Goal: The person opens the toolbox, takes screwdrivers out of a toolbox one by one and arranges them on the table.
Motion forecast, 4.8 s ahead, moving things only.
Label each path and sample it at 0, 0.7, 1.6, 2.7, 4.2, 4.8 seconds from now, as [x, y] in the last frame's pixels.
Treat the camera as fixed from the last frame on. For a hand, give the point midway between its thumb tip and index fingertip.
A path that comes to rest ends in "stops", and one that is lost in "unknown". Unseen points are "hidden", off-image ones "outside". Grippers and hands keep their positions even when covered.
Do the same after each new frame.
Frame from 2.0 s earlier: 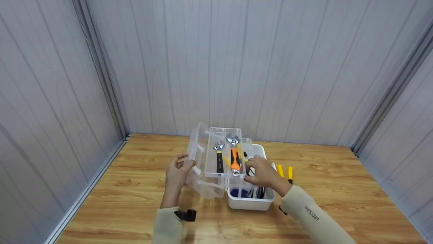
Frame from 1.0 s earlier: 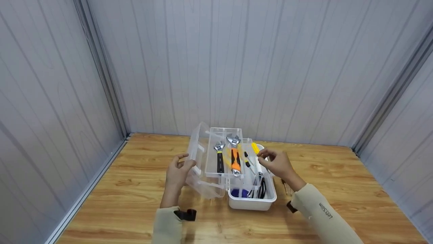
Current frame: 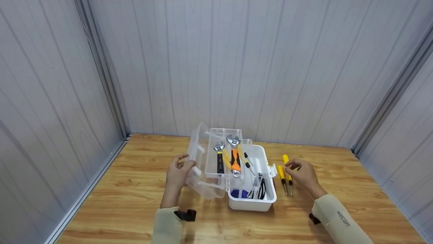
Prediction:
yellow-handled screwdriver: [288, 164] [296, 173] [296, 177] stops
right hand: [284, 166] [291, 175] [291, 181] [286, 160] [251, 160] [242, 163]

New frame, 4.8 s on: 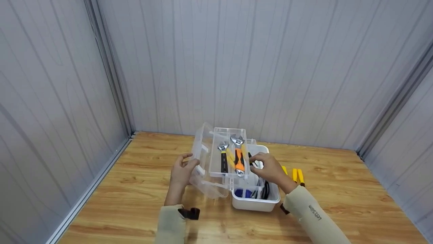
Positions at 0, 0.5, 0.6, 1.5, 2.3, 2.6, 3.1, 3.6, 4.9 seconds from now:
yellow-handled screwdriver: hidden hidden hidden hidden [256, 159] [261, 156] [274, 157] [285, 163] [281, 179]
right hand: [246, 163] [246, 167] [246, 167] [247, 167] [253, 163] [259, 160] [271, 161] [281, 167] [276, 182]

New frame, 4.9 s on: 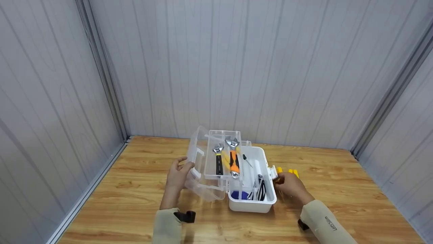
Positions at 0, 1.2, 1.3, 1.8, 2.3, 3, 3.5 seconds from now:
right hand: [272, 183] [276, 172] [277, 170] [272, 159] [264, 156] [253, 156] unknown

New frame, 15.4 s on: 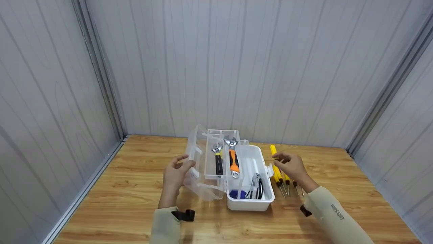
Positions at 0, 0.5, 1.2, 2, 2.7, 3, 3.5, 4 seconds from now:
yellow-handled screwdriver: [275, 155] [282, 158] [290, 162] [297, 168] [299, 169] [301, 170] [305, 172] [306, 173]
right hand: [271, 159] [278, 161] [286, 165] [293, 170] [294, 171] [296, 172] [299, 175] [300, 177]

